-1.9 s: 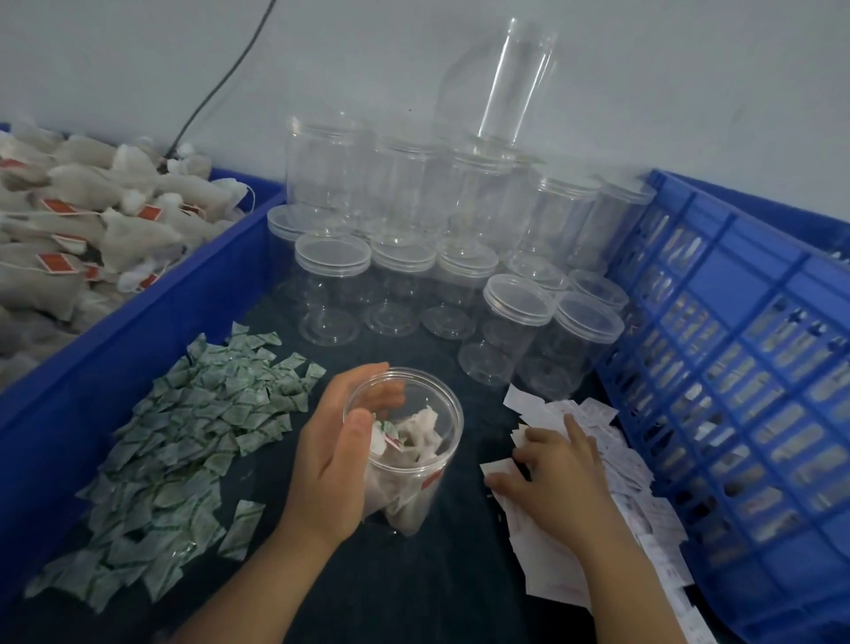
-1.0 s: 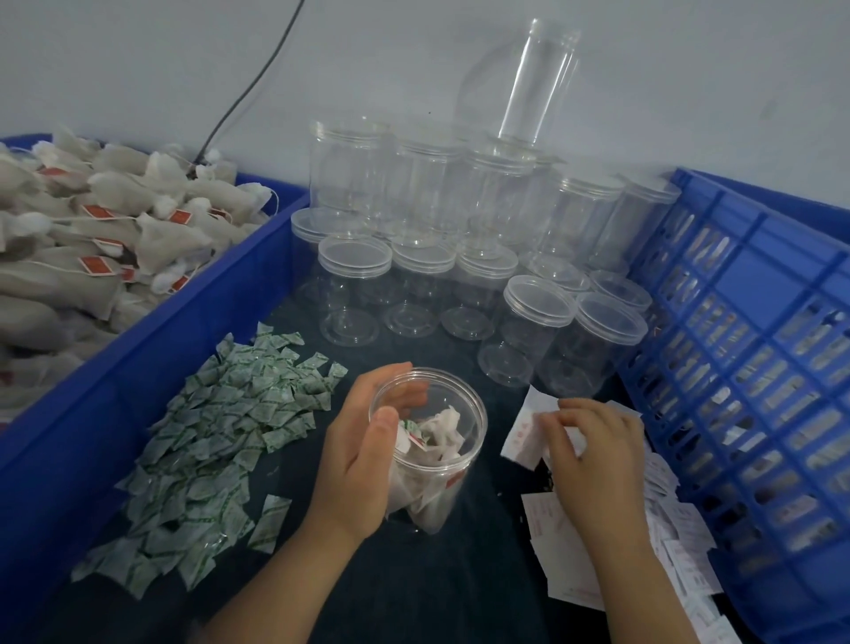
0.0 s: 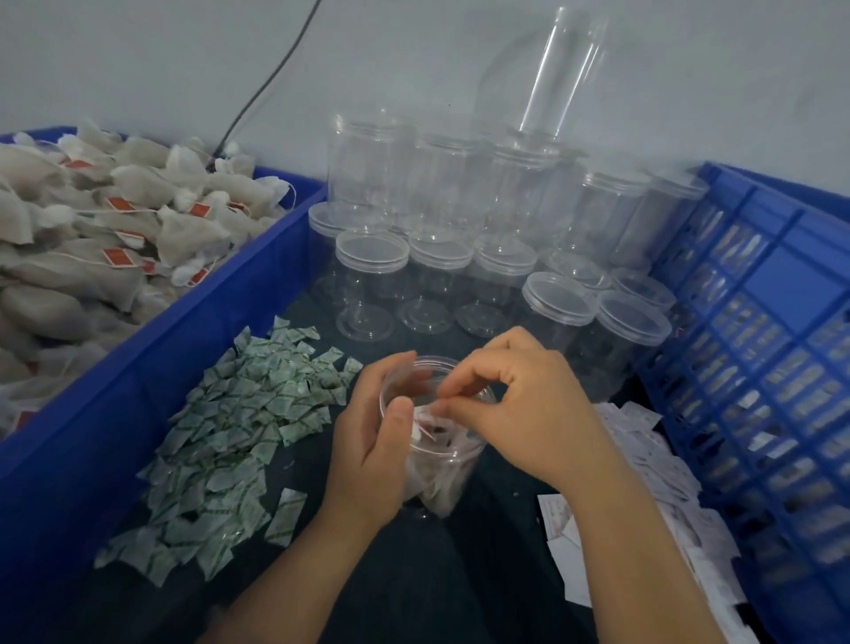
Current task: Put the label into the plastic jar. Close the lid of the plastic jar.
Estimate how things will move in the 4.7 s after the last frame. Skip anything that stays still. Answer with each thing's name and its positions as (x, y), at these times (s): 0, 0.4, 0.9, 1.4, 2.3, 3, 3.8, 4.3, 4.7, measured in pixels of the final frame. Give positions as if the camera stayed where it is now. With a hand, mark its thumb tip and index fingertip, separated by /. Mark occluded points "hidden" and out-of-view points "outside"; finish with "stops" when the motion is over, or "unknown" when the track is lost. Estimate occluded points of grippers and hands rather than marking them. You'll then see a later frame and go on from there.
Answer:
clear plastic jar: (432, 445) (428, 438) (420, 432) (417, 438) (413, 442) stops
white paper label: (428, 420) (416, 414) (411, 412) stops
clear round jar lid: hidden (466, 413) (467, 399) (424, 380) (415, 395) stops
left hand: (401, 396)/(423, 357) (388, 391)/(413, 355) (383, 388)/(410, 353) (381, 381)/(415, 370) (363, 370)/(422, 357) (362, 367)/(429, 357) (360, 369)/(430, 362) (360, 367)/(429, 370) (348, 362)/(423, 378)
right hand: (422, 409)/(430, 404) (509, 318)/(492, 320) (470, 382)/(483, 349) (372, 435)/(399, 363) (377, 425)/(378, 370) (374, 431)/(385, 371) (372, 443)/(377, 378) (372, 446)/(372, 376) (361, 433)/(375, 368)

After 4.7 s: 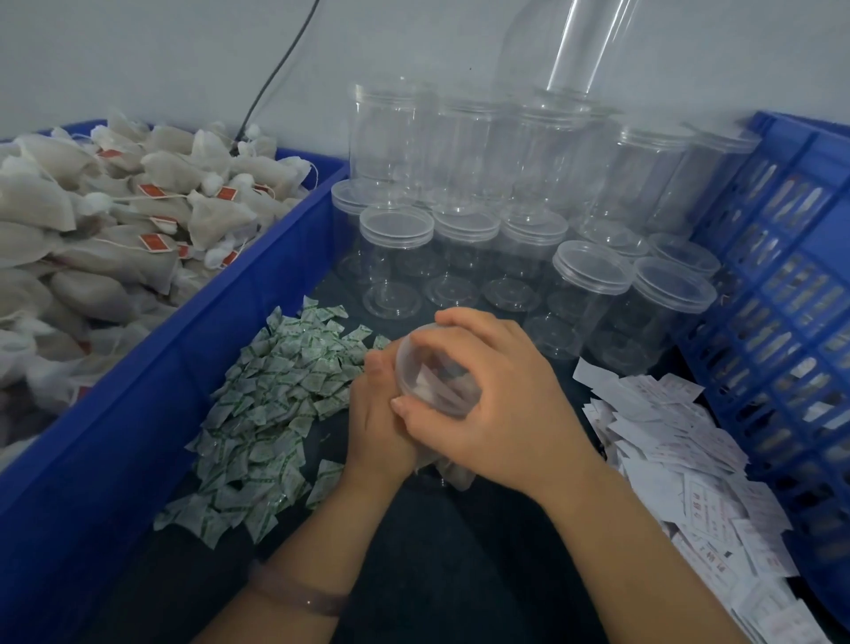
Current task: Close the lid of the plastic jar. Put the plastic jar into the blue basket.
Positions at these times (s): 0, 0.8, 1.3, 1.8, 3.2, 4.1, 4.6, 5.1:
clear plastic jar: (441, 417) (446, 418) (451, 417) (455, 422) (465, 389) (793, 345) outside outside
white paper label: (437, 386) (441, 386) (442, 384) (450, 394) (462, 378) (790, 320) hidden hidden
clear round jar lid: (442, 370) (448, 373) (459, 373) (462, 382) (472, 359) outside outside outside
left hand: (378, 334)/(453, 350) (378, 341)/(456, 346) (377, 339)/(456, 344) (388, 337)/(460, 342) (507, 460)/(466, 340) (828, 448)/(843, 323) outside outside
right hand: (393, 404)/(405, 341) (410, 418)/(413, 321) (431, 408)/(448, 342) (454, 436)/(415, 351) (425, 388)/(443, 332) (701, 381)/outside outside outside

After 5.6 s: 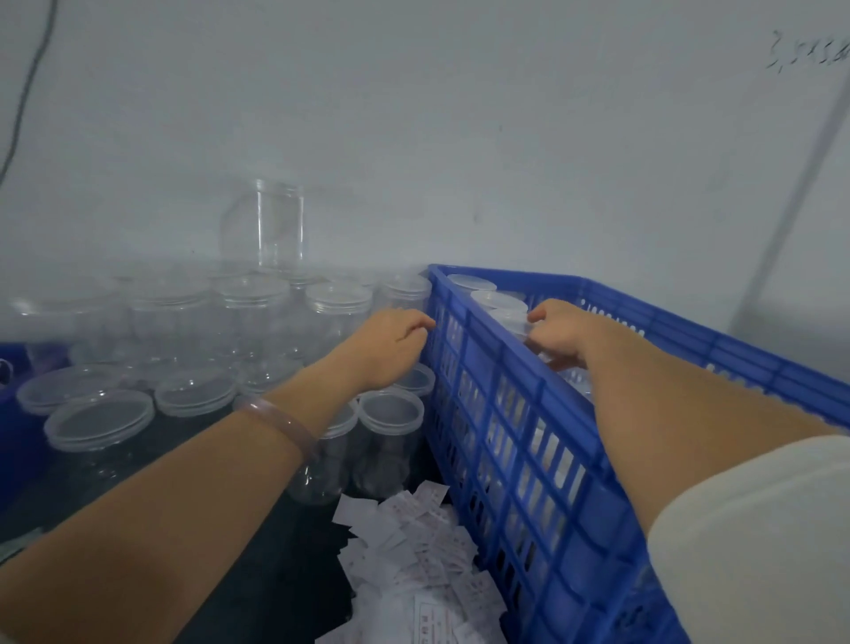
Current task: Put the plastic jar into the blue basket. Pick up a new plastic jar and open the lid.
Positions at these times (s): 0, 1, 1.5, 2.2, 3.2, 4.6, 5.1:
clear plastic jar: (255, 329) (261, 334) (261, 341) (183, 480) (153, 631) (134, 624) (144, 619)
clear round jar lid: (252, 289) (257, 291) (257, 316) (190, 410) (151, 552) (117, 572) (109, 577)
left hand: (419, 326)/(432, 320) (245, 325)/(241, 264) (260, 345)/(254, 294) (200, 453)/(162, 357) outside/(147, 536) outside/(126, 546) outside/(117, 568)
right hand: (522, 357)/(522, 328) (255, 344)/(266, 280) (260, 347)/(280, 308) (146, 468)/(209, 396) (97, 604)/(144, 511) outside/(118, 494) outside/(82, 500)

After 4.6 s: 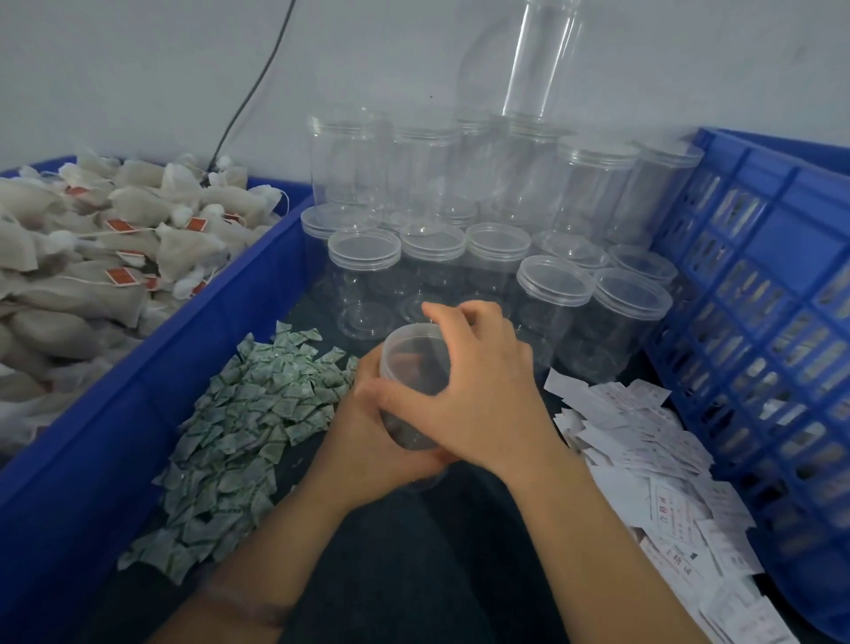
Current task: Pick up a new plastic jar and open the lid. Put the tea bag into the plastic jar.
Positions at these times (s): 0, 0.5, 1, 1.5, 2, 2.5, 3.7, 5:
clear plastic jar: (422, 409) (422, 410) (424, 410) (425, 405) (432, 414) (415, 410) (259, 364) (246, 369)
clear round jar lid: (426, 361) (425, 362) (426, 360) (429, 342) (485, 360) (458, 396) stops
left hand: (466, 455)/(430, 343) (454, 454)/(427, 358) (466, 457)/(420, 349) (467, 451)/(423, 342) (462, 474)/(422, 343) (398, 368)/(403, 341) (153, 264)/(157, 250) (231, 248)/(260, 239)
right hand: (351, 386)/(412, 302) (387, 397)/(399, 296) (365, 386)/(429, 288) (399, 381)/(405, 284) (518, 319)/(482, 345) (485, 329)/(466, 326) (190, 434)/(285, 306) (194, 436)/(259, 320)

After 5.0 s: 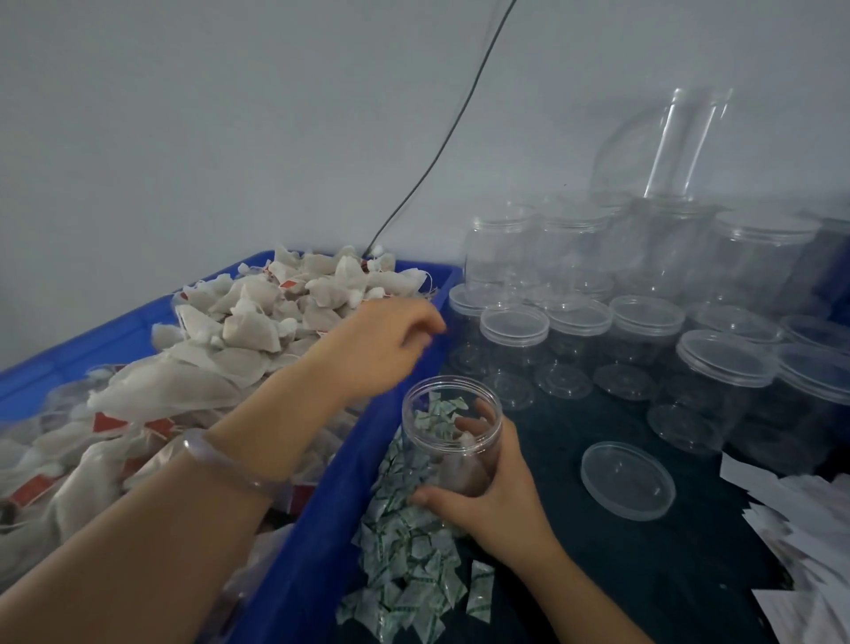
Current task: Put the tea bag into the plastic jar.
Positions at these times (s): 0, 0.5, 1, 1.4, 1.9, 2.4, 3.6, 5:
white tea bag with red tag: hidden hidden (313, 356) (378, 354) (444, 368) (461, 386) (429, 441) (428, 435)
left hand: (426, 334)/(446, 325) (326, 357)/(326, 345) (348, 239)/(359, 236) (367, 193)/(381, 182) (418, 204)/(434, 192) (429, 210)/(449, 198) (326, 372)/(320, 349) (331, 385)/(329, 365)

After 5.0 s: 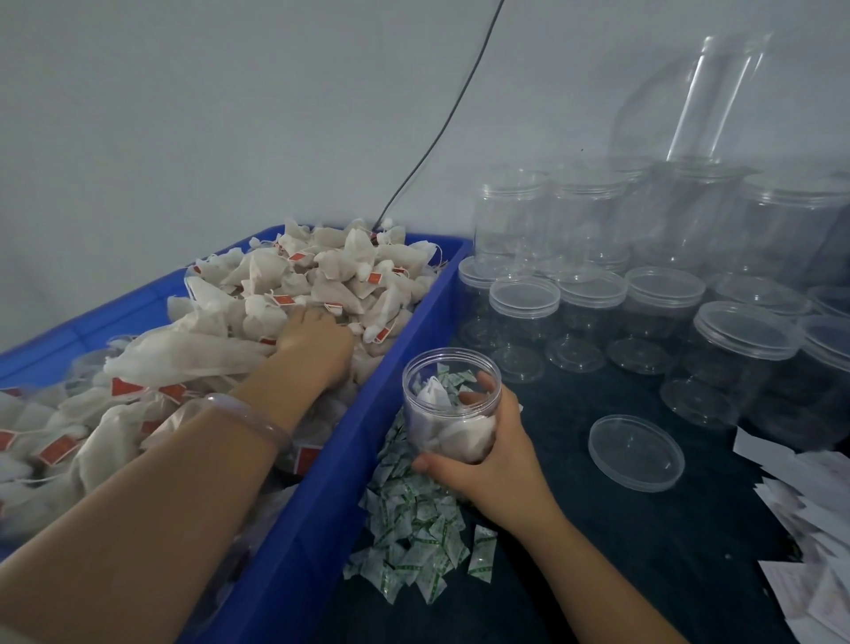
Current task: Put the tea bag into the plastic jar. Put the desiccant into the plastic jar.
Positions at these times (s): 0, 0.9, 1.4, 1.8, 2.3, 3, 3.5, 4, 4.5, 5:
clear plastic jar: (450, 414) (451, 413) (452, 414) (451, 414) (451, 417) (450, 414) (450, 413) (451, 415) (457, 415) (593, 418)
white tea bag with red tag: (465, 437) (466, 437) (467, 437) (467, 437) (466, 439) (465, 441) (465, 440) (464, 440) (468, 444) (551, 478)
white tea bag with red tag: hidden (358, 364) (362, 360) (384, 314) (447, 385) (461, 390) (460, 391) (475, 392) hidden hidden
white tea bag with red tag: hidden hidden hidden hidden hidden hidden (370, 324) (436, 390) (463, 397) (542, 427)
left hand: (339, 356)/(338, 337) (366, 316)/(376, 287) (344, 364)/(353, 358) (383, 285)/(381, 287) (454, 388)/(470, 361) (374, 363)/(381, 356) (383, 331)/(404, 298) (455, 368)/(467, 350) (465, 378)/(475, 380) (740, 416)/(617, 434)
right hand: (412, 470)/(464, 371) (412, 470)/(465, 373) (410, 471)/(468, 373) (412, 469)/(469, 375) (414, 465)/(461, 379) (412, 470)/(461, 377) (414, 470)/(461, 378) (414, 466)/(462, 381) (412, 465)/(462, 374) (536, 456)/(600, 349)

